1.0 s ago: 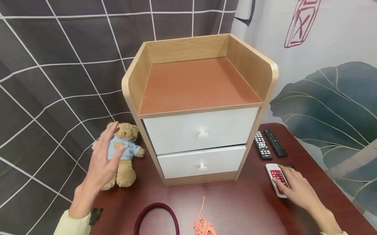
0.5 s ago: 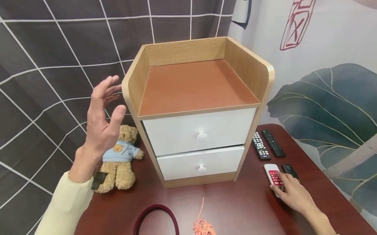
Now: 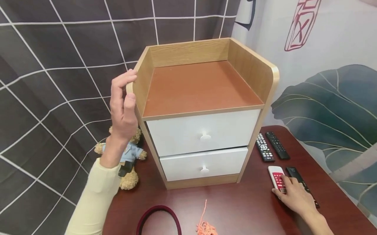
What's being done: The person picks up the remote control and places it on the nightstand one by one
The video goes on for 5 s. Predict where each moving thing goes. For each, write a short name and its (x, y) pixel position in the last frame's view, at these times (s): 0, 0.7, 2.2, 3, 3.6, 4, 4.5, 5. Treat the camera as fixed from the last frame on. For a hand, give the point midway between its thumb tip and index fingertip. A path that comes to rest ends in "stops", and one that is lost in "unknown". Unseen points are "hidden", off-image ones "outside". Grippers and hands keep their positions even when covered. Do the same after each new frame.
white and red remote control: (279, 181) (277, 180) (219, 215) (187, 146) (166, 94) (161, 91) stops
right hand: (281, 184) (282, 183) (224, 221) (194, 153) (170, 97) (164, 95) (162, 91) (157, 109)

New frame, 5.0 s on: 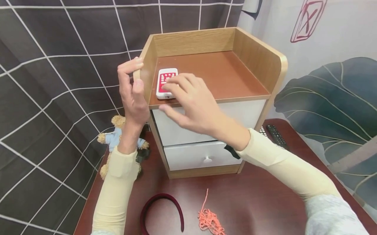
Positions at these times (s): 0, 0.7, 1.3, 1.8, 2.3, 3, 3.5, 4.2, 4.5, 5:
right hand: (163, 99) (165, 170) (178, 202) (188, 217) (207, 215) (243, 195) (270, 179) (299, 171) (300, 174) (300, 176)

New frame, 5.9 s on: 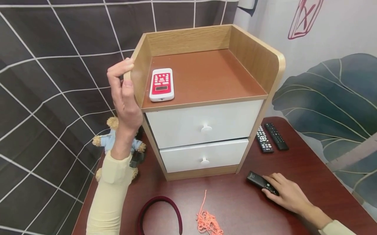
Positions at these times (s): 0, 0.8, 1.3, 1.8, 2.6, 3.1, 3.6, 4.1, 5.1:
slim black remote with a green button: (266, 185) (225, 192) (213, 155) (202, 78) (188, 85) stops
right hand: (266, 186) (219, 192) (205, 155) (198, 79) (186, 80) (191, 77) (202, 165) (221, 190) (270, 150)

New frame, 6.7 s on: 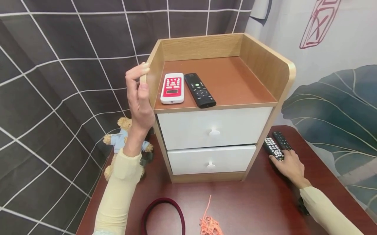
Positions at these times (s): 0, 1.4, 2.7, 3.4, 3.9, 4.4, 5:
black remote with white buttons: (276, 151) (243, 198) (220, 83) (210, 83) stops
right hand: (281, 156) (251, 205) (232, 92) (216, 81) (209, 78) (202, 121) (202, 200)

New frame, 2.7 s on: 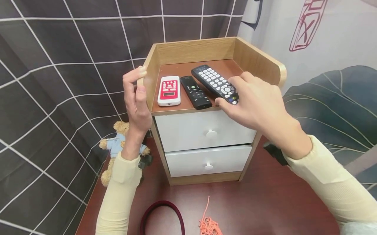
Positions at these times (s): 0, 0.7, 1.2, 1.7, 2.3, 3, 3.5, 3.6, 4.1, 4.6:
black remote with white buttons: (216, 84) (206, 85) stops
right hand: (227, 93) (211, 83) (205, 80) (200, 121) (201, 201) (223, 223) (254, 202) (260, 194) (281, 160) (289, 148)

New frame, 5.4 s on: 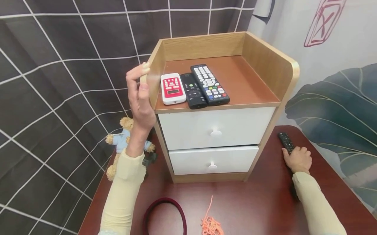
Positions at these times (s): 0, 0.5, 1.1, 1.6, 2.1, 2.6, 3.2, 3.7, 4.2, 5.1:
black remote with small grey buttons: (289, 146) (292, 147) (285, 172) (273, 201) (245, 207) (229, 207) (221, 192) (230, 149) (233, 64) (233, 82)
right hand: (296, 152) (298, 153) (293, 179) (279, 206) (250, 209) (235, 206) (228, 188) (240, 141) (246, 70) (239, 82)

